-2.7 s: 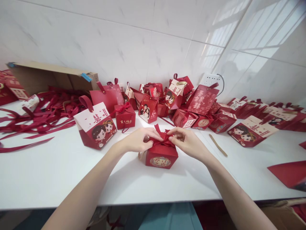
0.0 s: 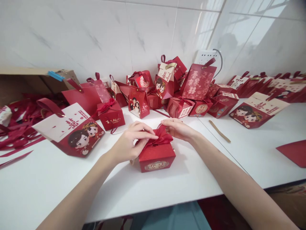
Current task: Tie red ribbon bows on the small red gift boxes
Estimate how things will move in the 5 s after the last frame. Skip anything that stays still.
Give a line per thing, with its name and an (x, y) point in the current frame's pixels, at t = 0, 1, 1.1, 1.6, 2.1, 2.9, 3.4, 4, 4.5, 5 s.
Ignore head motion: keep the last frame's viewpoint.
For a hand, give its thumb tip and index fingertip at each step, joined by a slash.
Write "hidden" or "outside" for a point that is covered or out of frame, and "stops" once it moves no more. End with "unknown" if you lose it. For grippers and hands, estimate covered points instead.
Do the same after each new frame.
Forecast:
red gift box with bow and gold rope handles: (156, 154) (155, 152) (155, 152) (153, 155) (149, 142) (149, 142) (149, 134) (152, 125) stops
left hand: (148, 136)/(159, 140) (143, 129)/(142, 132) (144, 128)/(141, 132) (141, 131)/(137, 135) (127, 115)/(129, 119) (146, 134)/(142, 120) (142, 125)/(137, 134) (143, 134)/(139, 143) (134, 125)/(132, 130) (144, 131)/(142, 133)
right hand: (160, 123)/(163, 127) (163, 117)/(162, 125) (159, 121)/(161, 128) (174, 133)/(163, 119) (175, 107)/(174, 108) (157, 155)/(154, 115) (156, 150)/(154, 111) (158, 140)/(162, 104) (162, 135)/(160, 106) (161, 135)/(157, 108)

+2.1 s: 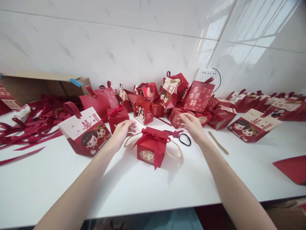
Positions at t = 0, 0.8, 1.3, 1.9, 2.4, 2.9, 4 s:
red gift box with bow and gold rope handles: (153, 147) (153, 147) (153, 139) (156, 131) (155, 132) (155, 131) (163, 124)
left hand: (135, 121)/(135, 124) (151, 139)/(148, 126) (148, 130)/(143, 138) (148, 139)/(144, 147) (140, 130)/(137, 134) (149, 135)/(148, 138) (139, 129)/(139, 130)
right hand: (178, 116)/(177, 117) (160, 158)/(159, 122) (159, 155)/(159, 119) (160, 146)/(166, 113) (165, 141)/(164, 114) (163, 142)/(162, 116) (169, 135)/(177, 108)

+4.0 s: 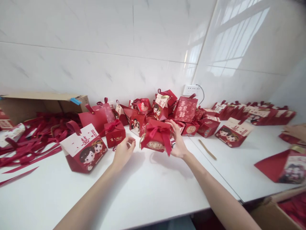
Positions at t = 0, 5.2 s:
left hand: (135, 143)/(135, 144) (141, 161)/(145, 159)

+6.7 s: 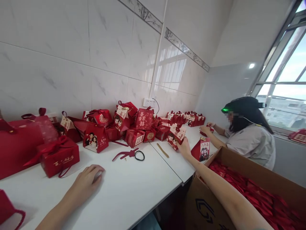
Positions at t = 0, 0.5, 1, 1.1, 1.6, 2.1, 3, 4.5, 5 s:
red gift bag with cream flap and cartoon couple: (176, 137) (164, 139) stops
red gift bag with bride and groom picture: (95, 139) (95, 139) (92, 141) (93, 142) (169, 137) (179, 147) stops
red gift box with ribbon and gold rope handles: (100, 118) (100, 118) (100, 118) (100, 118) (100, 118) (100, 118) (107, 135) (110, 179) (111, 181)
left hand: (99, 175)/(103, 173) (97, 181)/(104, 176) (96, 181)/(103, 176) (96, 181)/(103, 176) (98, 179)/(105, 175) (96, 180)/(104, 177) (81, 165)/(83, 162) (98, 174)/(99, 167) (109, 168)/(109, 168)
right hand: (177, 141)/(179, 135) (159, 145)/(162, 147) (94, 142)/(105, 131) (94, 142)/(103, 133) (169, 135)/(174, 133) (149, 144)/(155, 147) (106, 145)/(115, 123) unknown

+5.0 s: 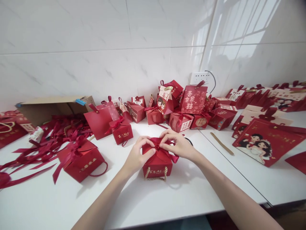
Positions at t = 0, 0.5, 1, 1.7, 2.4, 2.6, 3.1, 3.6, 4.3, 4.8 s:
red gift box with ribbon and gold rope handles: (157, 160) (159, 160) (157, 162) (156, 164) (156, 161) (157, 161) (155, 161) (156, 161) (153, 169) (167, 191)
left hand: (155, 148)/(155, 148) (158, 147)/(157, 148) (153, 145)/(150, 149) (145, 142)/(147, 144) (127, 132)/(127, 140) (123, 133)/(124, 140) (136, 148)/(131, 155) (130, 157)/(126, 164) (122, 110)/(133, 112) (138, 109)/(143, 90)
right hand: (159, 145)/(161, 147) (162, 138)/(165, 150) (160, 147)/(163, 150) (161, 144)/(157, 141) (162, 145)/(164, 148) (163, 148)/(165, 150) (167, 148)/(175, 153) (178, 140)/(177, 142) (153, 116)/(152, 126) (153, 106)/(155, 115)

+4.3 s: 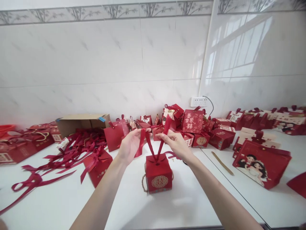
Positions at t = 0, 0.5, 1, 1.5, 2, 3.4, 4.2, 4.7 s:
red gift box with ribbon and gold rope handles: (158, 173) (167, 184) (170, 191) (171, 194) (171, 194) (164, 198) (163, 203) (161, 204)
left hand: (140, 129)/(146, 131) (151, 130)/(154, 118) (133, 144)/(132, 144) (157, 177)/(163, 179) (164, 174)/(166, 176) unknown
right hand: (159, 135)/(158, 142) (160, 128)/(161, 134) (175, 151)/(174, 157) (171, 177)/(170, 180) (173, 174)/(172, 174) (199, 133)/(195, 136) (170, 132)/(170, 135) (166, 126)/(168, 132)

